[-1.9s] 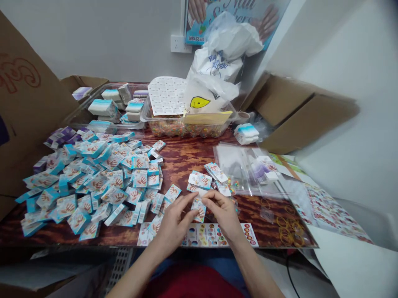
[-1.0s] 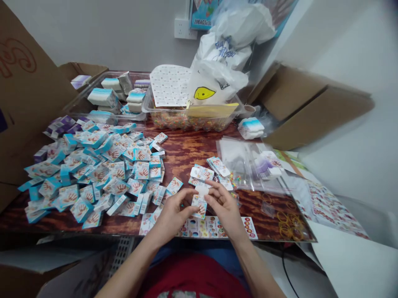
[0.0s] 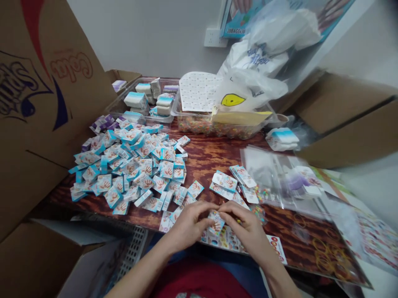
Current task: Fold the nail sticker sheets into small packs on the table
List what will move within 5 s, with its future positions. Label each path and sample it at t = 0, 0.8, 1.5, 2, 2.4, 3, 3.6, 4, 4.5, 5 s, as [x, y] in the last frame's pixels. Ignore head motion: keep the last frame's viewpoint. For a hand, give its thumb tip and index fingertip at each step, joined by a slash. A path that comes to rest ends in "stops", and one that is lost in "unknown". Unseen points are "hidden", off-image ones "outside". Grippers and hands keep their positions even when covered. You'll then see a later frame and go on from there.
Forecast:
small blue and white box: [216, 223] [164, 175] hidden hidden hidden hidden hidden hidden hidden hidden
nail sticker strip: [226, 238] [219, 233] [230, 228] [237, 208] [223, 254] [234, 250] [222, 233] [218, 222] [217, 219] [215, 217]
small packet of colorful beads: hidden hidden hidden hidden hidden hidden hidden [227, 214] [238, 215] [241, 213]
left hand: [217, 222]/[225, 212] [175, 187]/[174, 170] [186, 213]/[195, 208] [238, 236]/[244, 216] [222, 232]/[234, 238] [229, 235]/[229, 244] [227, 232]/[229, 244] [224, 222]/[219, 226] [226, 221]/[221, 224] [225, 218]/[218, 221]
right hand: [220, 212]/[218, 218] [234, 233]/[234, 231] [260, 227]/[260, 235] [253, 238]/[245, 246] [245, 237]/[238, 244] [223, 221]/[224, 233] [222, 235]/[223, 237] [224, 211]/[222, 210] [241, 211]/[238, 213] [249, 205]/[249, 199]

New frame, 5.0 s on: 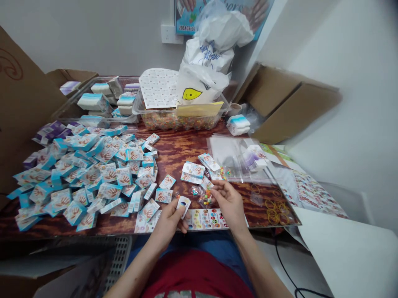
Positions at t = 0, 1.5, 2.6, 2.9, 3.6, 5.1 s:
nail sticker strip: [183, 206] [183, 209] [196, 207] [196, 204] hidden hidden
small blue and white box: [193, 169] [191, 169] [186, 209] [187, 209] [187, 208] [191, 211]
left hand: [190, 205]/[187, 210] [187, 194]/[181, 186] [190, 218]/[189, 200] [189, 216]/[190, 199] [185, 213]/[190, 197] [190, 214]/[188, 200]
right hand: [211, 188]/[212, 183] [196, 176]/[195, 178] [198, 201]/[204, 206] [193, 200]/[197, 203] [193, 203]/[191, 209] [193, 201]/[196, 203]

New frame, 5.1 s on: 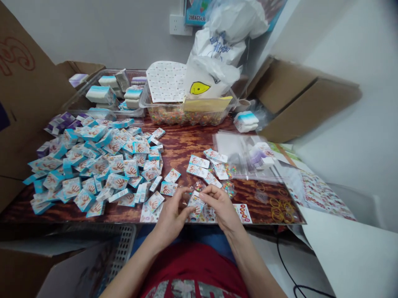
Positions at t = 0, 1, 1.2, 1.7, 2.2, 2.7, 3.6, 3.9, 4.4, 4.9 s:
small blue and white box: [196, 203] [158, 171] hidden hidden hidden hidden hidden hidden hidden hidden
nail sticker strip: [203, 215] [203, 215] [198, 215] [191, 217] [209, 209] [200, 216] [201, 215] [203, 213] [198, 193] [197, 193]
small packet of colorful beads: hidden hidden hidden hidden hidden hidden hidden hidden [213, 194] [226, 198]
left hand: [194, 207]/[193, 193] [166, 175]/[173, 167] [167, 180]/[171, 173] [168, 191]/[174, 186] [200, 212]/[206, 209] [207, 215]/[213, 205] [193, 199]/[190, 209] [197, 204]/[201, 206] [196, 191]/[196, 195] [198, 192]/[193, 197]
right hand: [198, 194]/[201, 197] [207, 212]/[204, 207] [207, 208]/[206, 209] [207, 202]/[210, 211] [215, 214]/[213, 223] [213, 212]/[209, 219] [207, 203]/[204, 215] [196, 215]/[199, 220] [215, 194]/[213, 192] [227, 196]/[228, 201]

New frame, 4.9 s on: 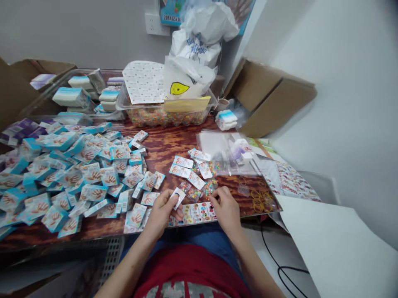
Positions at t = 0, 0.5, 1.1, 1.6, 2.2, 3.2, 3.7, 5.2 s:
nail sticker strip: [178, 197] [183, 199] [194, 197] [186, 202] [189, 194] hidden hidden hidden
small blue and white box: [180, 171] [180, 171] [181, 172] [181, 172] [176, 198] [176, 200] [178, 199] [161, 202]
small packet of colorful beads: [211, 197] [186, 203] [197, 196] [190, 202] [191, 193] hidden hidden hidden
left hand: [181, 195]/[178, 201] [186, 201]/[186, 206] [175, 176]/[182, 171] [179, 176]/[180, 173] [177, 201]/[182, 200] [178, 207]/[178, 206] [178, 203]/[179, 189] [155, 200]/[161, 188]
right hand: [212, 195]/[213, 200] [187, 197]/[188, 198] [198, 195]/[203, 199] [192, 199]/[195, 200] [189, 190]/[194, 194] [181, 197]/[182, 206] [183, 193]/[184, 191] [179, 202]/[176, 195]

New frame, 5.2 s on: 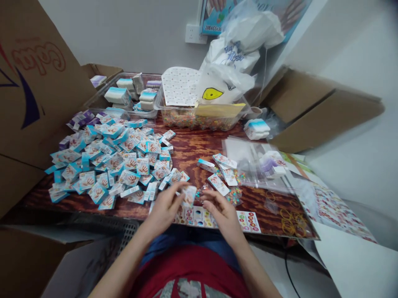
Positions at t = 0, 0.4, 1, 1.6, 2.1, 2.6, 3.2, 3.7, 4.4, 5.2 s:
small blue and white box: [189, 196] [148, 164] hidden hidden hidden hidden hidden hidden hidden hidden
nail sticker strip: [204, 218] [204, 218] [204, 218] [204, 218] [204, 218] [204, 218] [204, 218] [204, 218] [207, 217] [232, 197]
left hand: [184, 193]/[188, 184] [156, 172]/[153, 159] [197, 215]/[201, 208] [195, 210]/[201, 205] [189, 205]/[195, 200] [194, 208]/[201, 204] [192, 211]/[196, 207] [192, 217]/[197, 206] [191, 213]/[194, 201] [199, 209]/[206, 200]
right hand: [205, 201]/[202, 194] [223, 210]/[220, 215] [215, 212]/[218, 216] unknown

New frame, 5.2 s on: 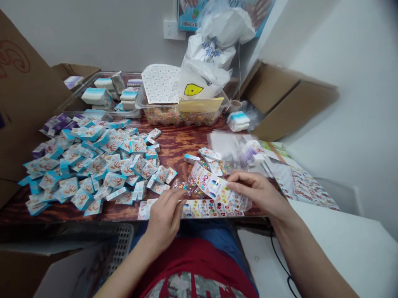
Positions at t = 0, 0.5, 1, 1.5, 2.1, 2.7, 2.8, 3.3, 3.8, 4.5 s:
nail sticker strip: [216, 187] [198, 203] [197, 222] [190, 215] [188, 204] [195, 201] [195, 202] [200, 207] [198, 208] [190, 208]
small blue and white box: [192, 158] [192, 158] [192, 158] [192, 158] [192, 158] [192, 158] [192, 158] [193, 160] [193, 165] [197, 170]
small packet of colorful beads: hidden hidden [219, 184] [219, 184] [221, 184] [201, 207] [200, 207] [204, 205] [203, 205] [194, 205]
left hand: [184, 202]/[189, 192] [189, 209]/[197, 211] [193, 205]/[194, 214] [187, 201]/[190, 208] [191, 202]/[192, 207] [197, 208]/[200, 207] [196, 211]/[199, 207] [191, 163]/[194, 161] [188, 170]/[190, 164] [192, 176]/[192, 169]
right hand: [226, 184]/[230, 192] [211, 200]/[206, 200] [193, 201]/[195, 205] [188, 210]/[189, 213] [227, 185]/[222, 181] [201, 201]/[202, 209] [198, 200]/[199, 207] [202, 205]/[207, 207] [202, 204]/[206, 206] [192, 205]/[198, 207]

